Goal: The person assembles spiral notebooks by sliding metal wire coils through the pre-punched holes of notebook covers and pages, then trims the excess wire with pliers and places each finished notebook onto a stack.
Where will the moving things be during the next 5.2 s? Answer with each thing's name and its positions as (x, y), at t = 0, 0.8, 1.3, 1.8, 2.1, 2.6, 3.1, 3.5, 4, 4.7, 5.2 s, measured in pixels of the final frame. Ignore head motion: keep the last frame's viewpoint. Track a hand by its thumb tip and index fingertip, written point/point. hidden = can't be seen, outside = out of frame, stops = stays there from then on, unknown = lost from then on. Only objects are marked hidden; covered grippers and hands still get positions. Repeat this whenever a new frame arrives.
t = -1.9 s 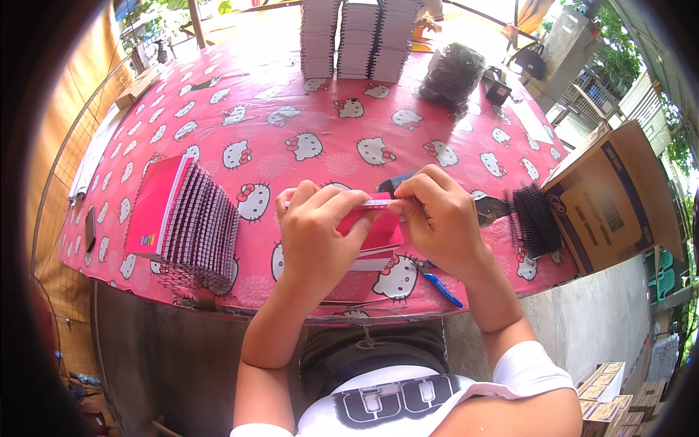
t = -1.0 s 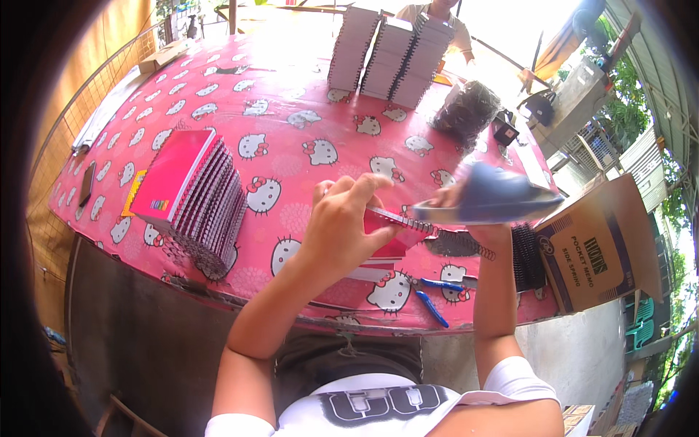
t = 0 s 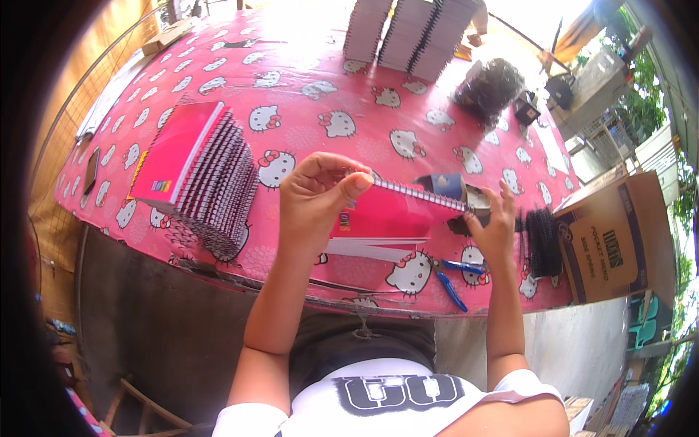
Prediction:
blue-handled cutting pliers: (450, 276) (437, 290) (426, 285) (452, 276) (470, 274) stops
pink pocket notebook: (395, 208) (400, 218) (398, 215) (147, 151) (172, 160) (178, 149) stops
pink pocket notebook: (382, 233) (382, 233) (382, 233) (382, 233) (382, 233) (382, 233) (394, 204) (388, 211) (390, 215) (416, 207) (417, 204)
black spiral wire coil: (417, 193) (418, 236) (420, 228) (144, 127) (149, 136) (153, 143) (198, 154) stops
black spiral wire coil: hidden hidden hidden hidden hidden hidden hidden hidden hidden (536, 211) (468, 209)
left hand: (363, 179)/(355, 162) (400, 273)/(400, 256) (392, 264)/(397, 257) (67, 121)/(85, 94) (196, 108)/(211, 95) (110, 175)/(145, 158) (168, 330)/(146, 266) (297, 232)/(293, 201) (372, 216)/(380, 168) (415, 205)/(413, 190) (420, 212)/(413, 196)
right hand: (473, 215)/(486, 192) (434, 303)/(450, 273) (421, 303)/(432, 273) (452, 284)/(463, 263) (427, 239)/(436, 214) (208, 66)/(221, 87) (357, 245)/(338, 226) (430, 197)/(433, 192) (401, 220)/(418, 205) (529, 213)/(535, 212) (455, 211)/(460, 195)

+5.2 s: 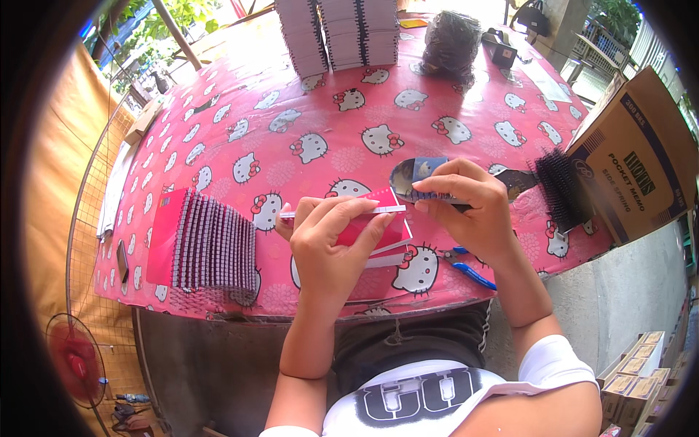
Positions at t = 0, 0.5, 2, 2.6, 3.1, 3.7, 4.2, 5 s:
blue slide sandal: (426, 175) (426, 175) (398, 159) (425, 149) (437, 176) stops
blue-handled cutting pliers: (465, 265) (465, 265) (465, 265) (465, 265) (460, 254) (415, 275) (465, 262) (465, 262)
pink pocket notebook: (355, 222) (353, 223) (348, 226) (363, 219) (353, 218) (341, 218) (162, 241) (162, 241)
pink pocket notebook: (391, 232) (391, 232) (391, 232) (391, 232) (391, 232) (391, 232) (391, 232) (350, 230)
black spiral wire coil: (435, 197) (417, 203) (384, 207) (379, 195) (380, 216) (363, 215) (145, 233) (145, 233)
left hand: (384, 217)/(370, 205) (381, 219)/(369, 202) (352, 215)/(323, 195) (328, 219)/(310, 197) (385, 260)/(371, 256) (333, 246)/(326, 240) (136, 262)/(139, 261) (249, 275)/(247, 255)
right hand: (422, 203)/(418, 186) (412, 209)/(409, 198) (419, 173)/(408, 145) (460, 164)/(454, 142) (461, 280)/(467, 245) (435, 278)/(423, 267) (393, 270)/(373, 246) (336, 254)/(321, 250)

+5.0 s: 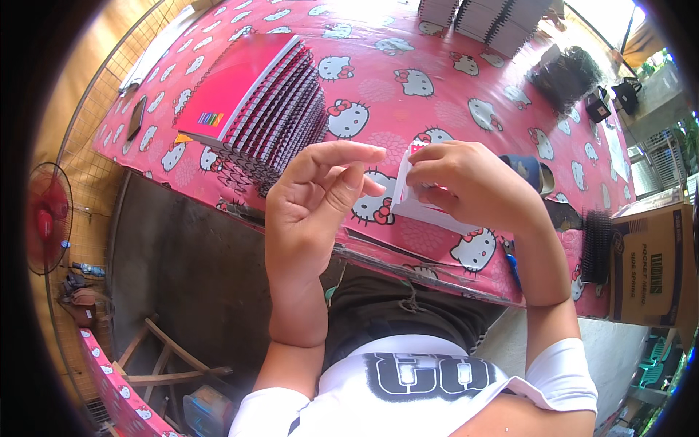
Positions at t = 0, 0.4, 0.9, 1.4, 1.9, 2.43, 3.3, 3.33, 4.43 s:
blue slide sandal: (529, 174) (529, 174) (529, 174) (529, 174) (529, 174) (529, 174) (529, 174) (529, 174) (518, 155)
pink pocket notebook: (428, 180) (436, 183) (468, 175) (467, 175) (470, 180) (462, 179) (467, 180) (466, 180) (480, 181)
black spiral wire coil: hidden hidden hidden hidden (585, 225) (525, 195) (525, 190) (524, 190) (537, 205)
left hand: (356, 172)/(364, 148) (385, 153)/(382, 128) (426, 158)/(445, 111) (475, 172)/(473, 159) (480, 168)/(477, 154) (488, 182)/(485, 166) (483, 183)/(485, 168) (482, 182)/(484, 167) (497, 192)/(497, 170)
right hand: (428, 197)/(415, 185) (440, 176)/(425, 162) (506, 185)/(526, 155) (503, 195)/(527, 171) (568, 220)/(586, 222) (525, 205)/(533, 185) (515, 187)/(521, 181) (513, 188)/(520, 181) (536, 188)/(541, 165)

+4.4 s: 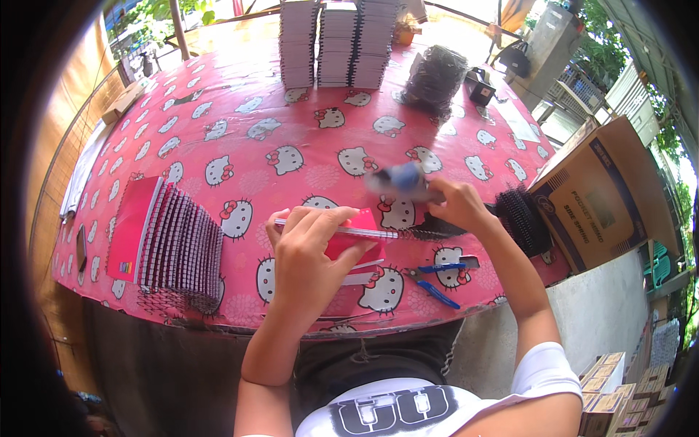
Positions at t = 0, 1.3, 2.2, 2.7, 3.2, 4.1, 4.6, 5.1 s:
blue slide sandal: (402, 182) (415, 174) (420, 211) stops
blue-handled cutting pliers: (434, 279) (434, 279) (389, 295) (439, 274) hidden hidden (437, 282) (437, 282)
pink pocket notebook: (344, 238) (333, 237) (344, 233) (125, 225) (108, 270) (132, 230) stops
pink pocket notebook: (366, 251) (366, 251) (366, 251) (366, 251) (366, 251) (366, 251) (310, 240) (333, 230)
black spiral wire coil: (406, 235) (360, 217) (367, 242) (104, 197) (116, 208) (147, 233) stops
left hand: (363, 240)/(351, 224) (313, 233)/(299, 205) (354, 281)/(350, 276) (91, 255)/(90, 269) (82, 287)/(62, 255) (79, 308)/(84, 281) (225, 306)/(210, 273) (293, 222)/(277, 195)
right hand: (431, 205)/(428, 181) (437, 197)/(435, 174) (393, 314)/(393, 283) (440, 288)/(447, 260) (141, 222)/(97, 195) (203, 222)/(198, 186) (314, 278)/(292, 268) (338, 261)/(319, 234)

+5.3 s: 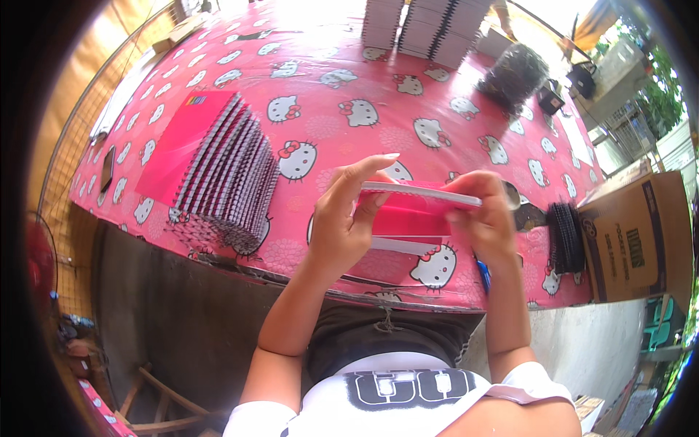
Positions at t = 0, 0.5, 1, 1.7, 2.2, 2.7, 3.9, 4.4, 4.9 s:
blue slide sandal: (512, 198) (512, 198) (512, 198) (512, 198) (512, 198) (512, 198) (488, 163) (508, 146) (493, 171)
pink pocket notebook: (415, 205) (410, 205) (410, 204) (411, 205) (408, 206) (406, 206) (426, 207) (422, 198) (427, 198)
black spiral wire coil: hidden hidden (556, 214) (471, 205) (471, 204) (462, 208) (479, 216) (461, 189) (449, 185)
left hand: (377, 191)/(380, 152) (413, 203)/(416, 183) (417, 197)/(424, 184) (427, 203)/(428, 187) (426, 202)/(426, 180) (425, 207)/(427, 190) (442, 207)/(435, 186) (409, 188)/(392, 158) (399, 190)/(390, 168)
right hand: (444, 208)/(458, 182) (419, 217)/(435, 199) (551, 220)/(556, 218) (472, 210)/(474, 191) (462, 210)/(468, 194) (454, 210)/(462, 192) (500, 183)/(497, 165) (466, 170)/(461, 139) (510, 201)/(517, 182)

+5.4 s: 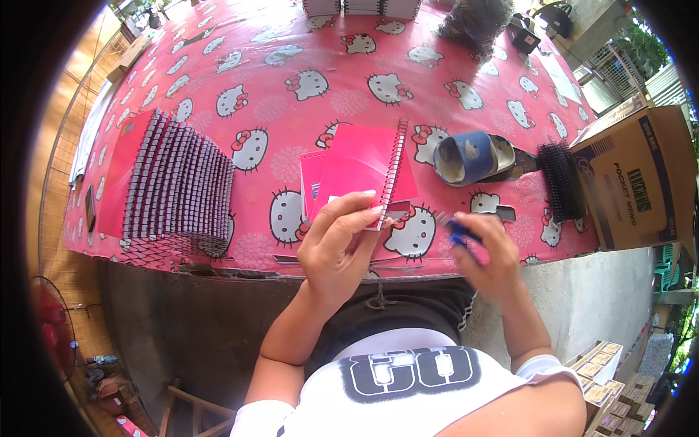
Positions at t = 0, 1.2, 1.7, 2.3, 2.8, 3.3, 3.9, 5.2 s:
blue-handled cutting pliers: (461, 235) (479, 223) (500, 221) stops
pink pocket notebook: (360, 169) (110, 172) (119, 172) stops
pink pocket notebook: (315, 180) (315, 180) (373, 165) (323, 192) (371, 171) (366, 174) (361, 175) (357, 195)
black spiral wire coil: (393, 169) (87, 158) (102, 168) (102, 168) (102, 168) hidden hidden hidden
black spiral wire coil: hidden hidden hidden hidden hidden hidden (540, 132) (441, 163)
left hand: (378, 221)/(375, 212) (77, 210)/(83, 221) (71, 290)/(61, 263) (180, 257)/(197, 199) (326, 168)/(325, 138) (365, 169)/(355, 152) (383, 172)/(373, 155) (389, 198)/(384, 184)
right hand: (452, 249)/(462, 214) (478, 221)/(482, 199) (326, 211)/(317, 200) (325, 180)/(303, 174) (403, 171)/(412, 139) (438, 167)/(449, 154) (535, 151)/(530, 132) (439, 171)/(427, 159)

